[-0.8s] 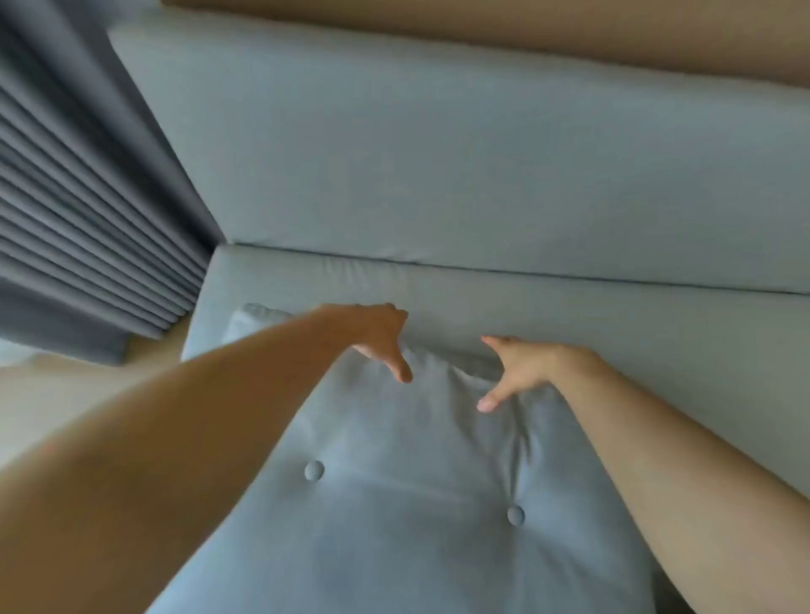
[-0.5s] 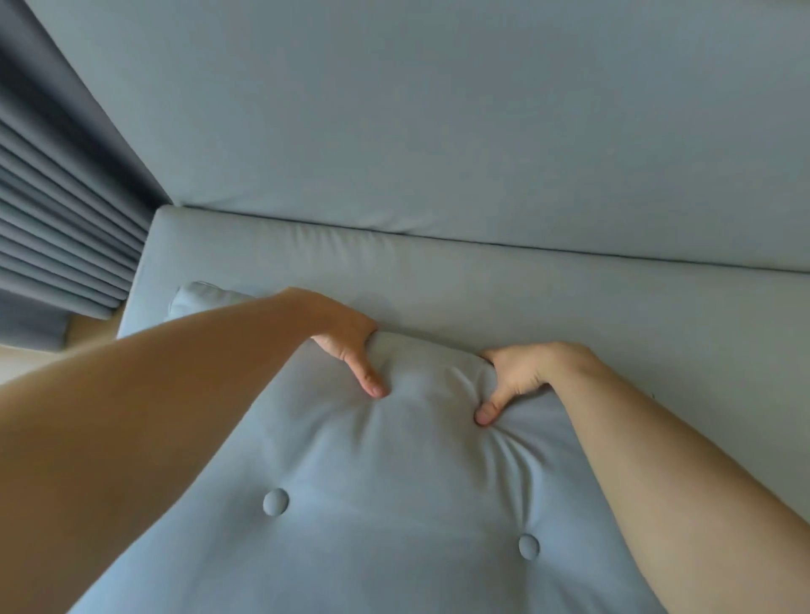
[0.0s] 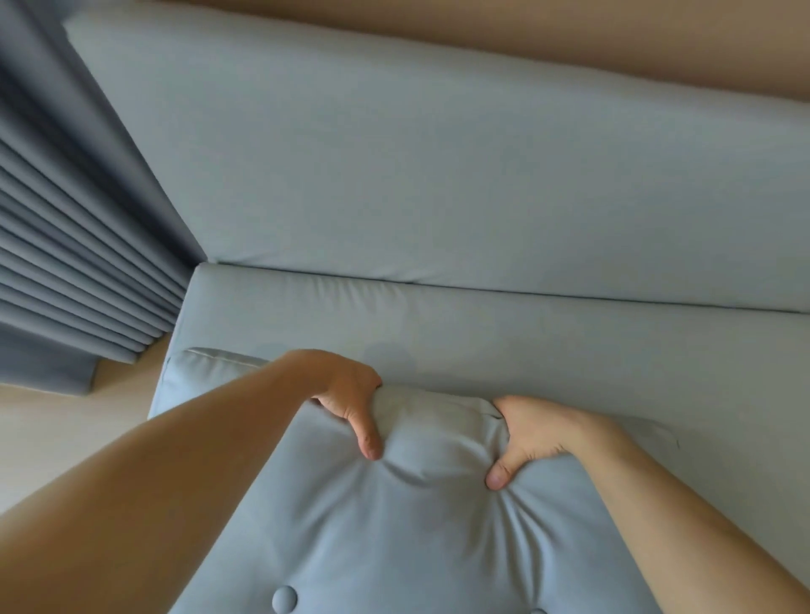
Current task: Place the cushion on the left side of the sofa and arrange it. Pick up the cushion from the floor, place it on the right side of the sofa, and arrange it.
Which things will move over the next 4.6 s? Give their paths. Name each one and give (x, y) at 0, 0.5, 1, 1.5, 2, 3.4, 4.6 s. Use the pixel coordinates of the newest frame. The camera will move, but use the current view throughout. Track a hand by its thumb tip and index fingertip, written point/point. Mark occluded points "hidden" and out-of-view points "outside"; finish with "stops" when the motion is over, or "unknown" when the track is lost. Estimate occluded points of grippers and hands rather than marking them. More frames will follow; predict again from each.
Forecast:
gray buttoned cushion: (411, 544) (395, 382) (398, 264) (389, 269) (358, 253) stops
left hand: (373, 463)/(374, 425) (322, 298)/(308, 210) (333, 201)/(323, 104) (392, 184)/(365, 50) outside outside unknown
right hand: (488, 494)/(465, 428) (503, 341)/(526, 234) (461, 231)/(483, 105) (517, 230)/(578, 83) outside outside unknown

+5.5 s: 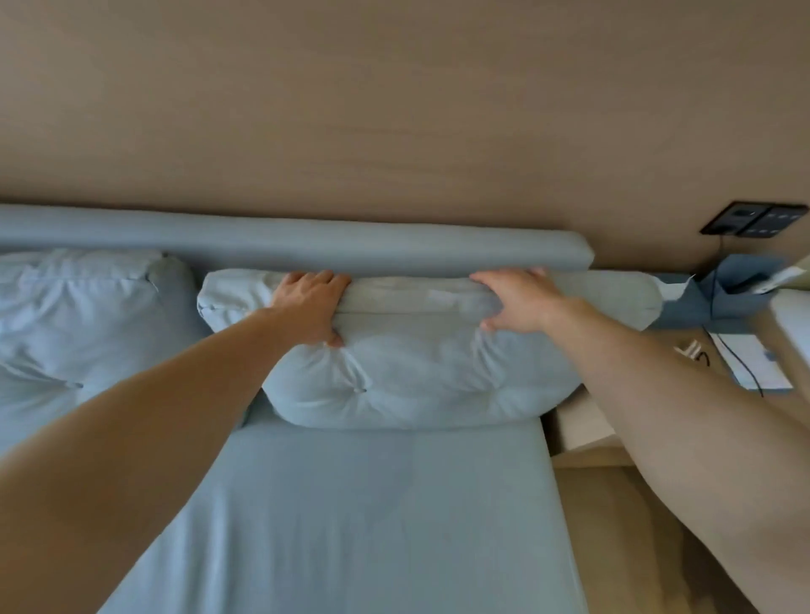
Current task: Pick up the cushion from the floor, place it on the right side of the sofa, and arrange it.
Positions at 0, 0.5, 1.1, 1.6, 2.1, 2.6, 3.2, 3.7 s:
gray buttoned cushion: (57, 348) (57, 348) (57, 348) (57, 348) (57, 348) (57, 348) (90, 362) (105, 360)
gray buttoned cushion: (424, 361) (434, 349) (423, 355) (404, 349) (406, 328) stops
left hand: (349, 347)/(348, 285) (389, 348)/(384, 247) (439, 341)/(444, 276) (415, 336)/(414, 258) (180, 221)/(143, 192) outside outside outside
right hand: (476, 330)/(475, 277) (527, 306)/(585, 260) (607, 294)/(610, 305) (574, 292)/(589, 300) (215, 306)/(231, 239) outside outside outside

